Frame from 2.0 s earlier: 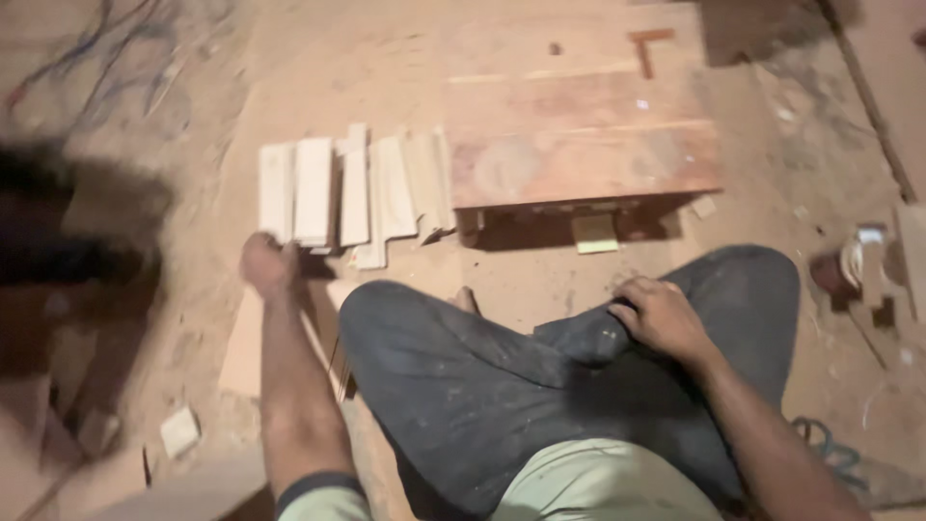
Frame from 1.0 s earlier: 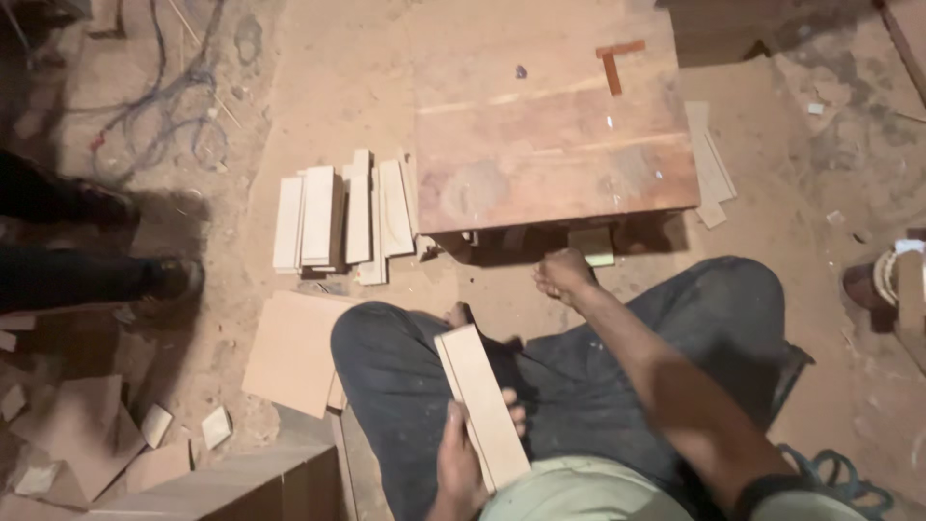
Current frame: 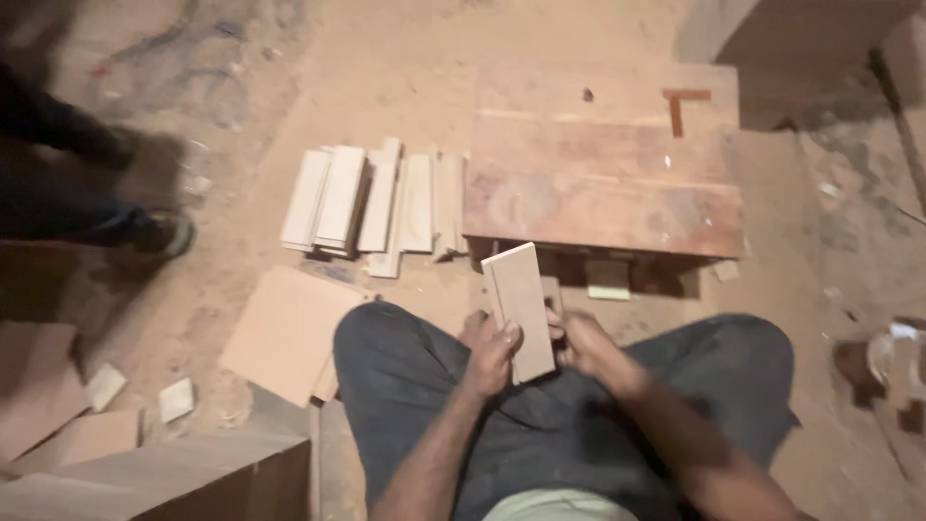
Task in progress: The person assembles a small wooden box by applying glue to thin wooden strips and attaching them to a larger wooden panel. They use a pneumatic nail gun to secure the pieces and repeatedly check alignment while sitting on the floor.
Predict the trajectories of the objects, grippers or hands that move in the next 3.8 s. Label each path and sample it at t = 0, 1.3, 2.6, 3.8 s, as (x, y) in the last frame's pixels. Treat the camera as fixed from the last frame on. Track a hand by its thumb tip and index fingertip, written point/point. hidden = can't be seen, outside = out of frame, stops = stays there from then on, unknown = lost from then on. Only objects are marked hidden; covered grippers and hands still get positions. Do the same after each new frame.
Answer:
bundle of pale wooden strips: (519, 311) (536, 314) (537, 304) (524, 303)
thin brown wooden strip: (553, 307) (585, 339) (550, 309) (533, 312)
left hand: (514, 320)/(547, 311) (522, 330)/(536, 291) (531, 305)/(537, 287) (513, 291)/(530, 276)
right hand: (555, 313)/(539, 321) (596, 295)/(585, 272) (545, 323)/(546, 295) (537, 337)/(536, 293)

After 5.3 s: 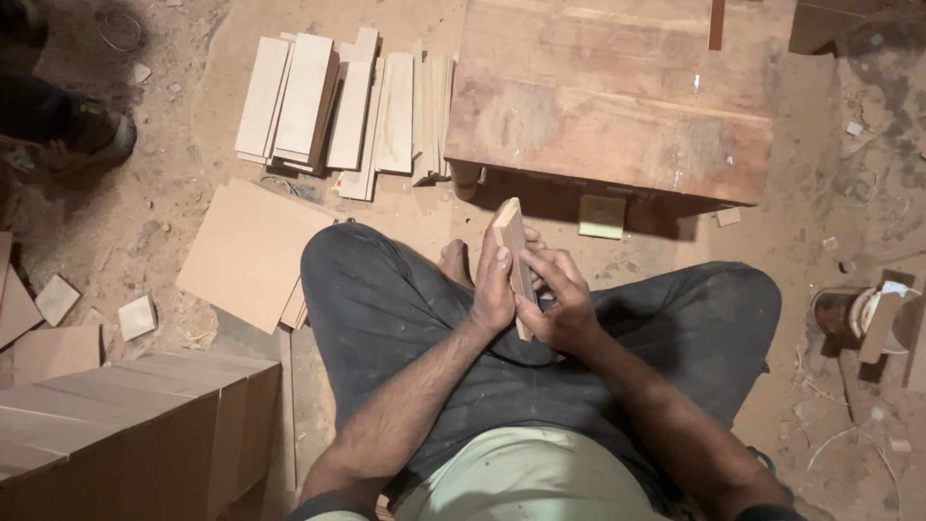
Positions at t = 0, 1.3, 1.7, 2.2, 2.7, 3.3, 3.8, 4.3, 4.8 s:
bundle of pale wooden strips: (512, 258) (521, 279) (517, 281) (518, 282) (523, 248) (576, 277) (574, 285) stops
flat wooden glue spreader: (880, 324) outside (911, 287) (925, 299) (887, 307) (619, 280) (605, 316) (613, 284) (614, 309)
left hand: (503, 251)/(511, 210) (521, 254)/(531, 241) (521, 254)/(526, 240) (523, 256)/(527, 241) (543, 270)/(537, 233) (556, 305)/(576, 247) (553, 310)/(576, 252) (564, 310)/(577, 259) (557, 315)/(580, 263)
right hand: (518, 300)/(522, 253) (921, 309)/outside (894, 292)/(905, 295) (912, 317)/(919, 314) (884, 314)/(885, 292) (662, 318)/(649, 294) (646, 350)/(627, 321) (639, 324)/(627, 304) (632, 361)/(638, 316)

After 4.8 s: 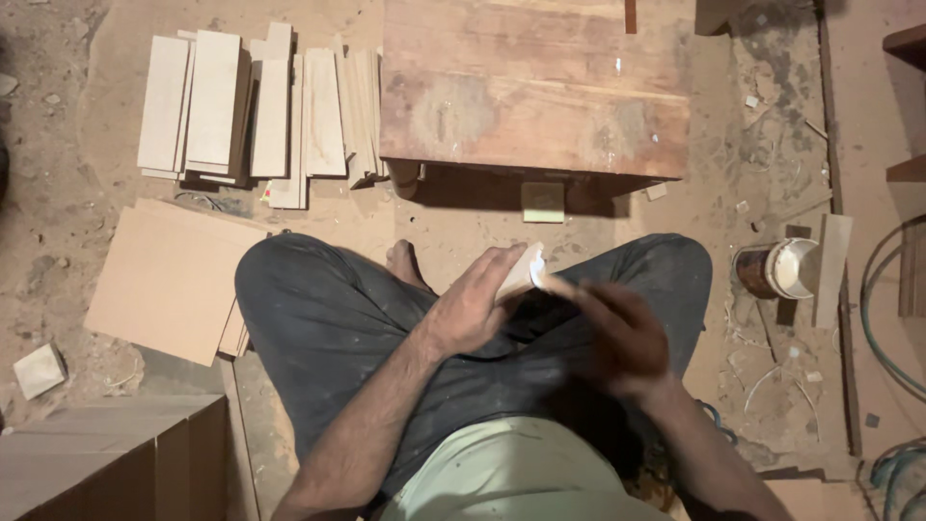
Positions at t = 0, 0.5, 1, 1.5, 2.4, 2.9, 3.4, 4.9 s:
bundle of pale wooden strips: (521, 272) (521, 275) (414, 253) (411, 242) (421, 248) (427, 249) (430, 251) (437, 262)
flat wooden glue spreader: (558, 287) (553, 313) (542, 270) (478, 271) (460, 281) (488, 287) (476, 285) (562, 258)
left hand: (504, 301)/(522, 246) (505, 306)/(521, 248) (372, 223)/(400, 207) (354, 220)/(382, 204) (367, 223)/(397, 208) (375, 226)/(405, 210) (377, 226)/(407, 211) (395, 227)/(426, 212)
right hand: (579, 336)/(580, 291) (580, 344)/(584, 311) (567, 287)/(541, 270) (480, 304)/(488, 274) (459, 311)/(470, 283) (505, 321)/(501, 292) (501, 328)/(489, 296) (546, 276)/(551, 259)

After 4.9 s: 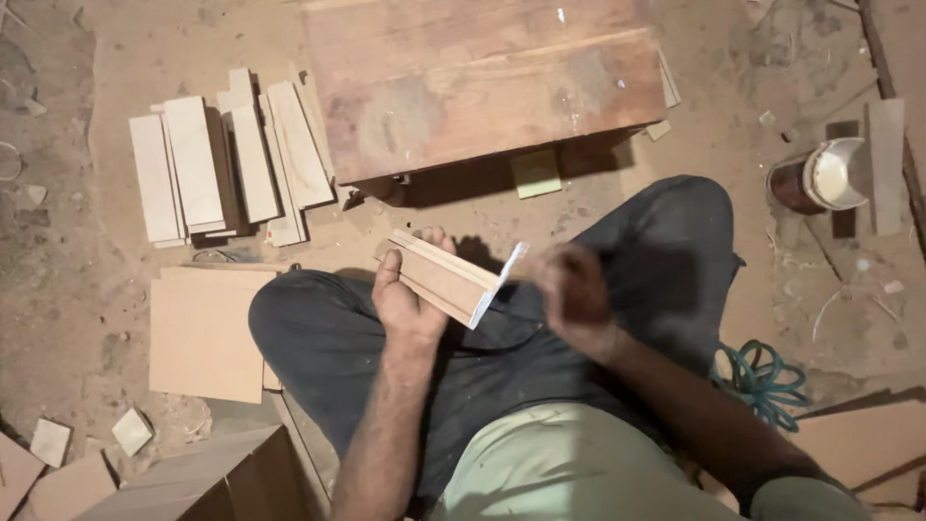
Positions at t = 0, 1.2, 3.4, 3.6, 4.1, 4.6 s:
bundle of pale wooden strips: (438, 278) (471, 243) hidden hidden hidden hidden
flat wooden glue spreader: (527, 268) (863, 214) hidden hidden hidden hidden
left hand: (392, 251)/(419, 232) (437, 258)/(429, 225) outside (353, 519)/outside (341, 473)/(345, 468) (291, 448)/(295, 441)
right hand: (539, 277)/(539, 260) (554, 282)/(547, 228) (526, 263)/(516, 243) (517, 288)/(510, 274) (547, 249)/(547, 229) (529, 284)/(527, 262)

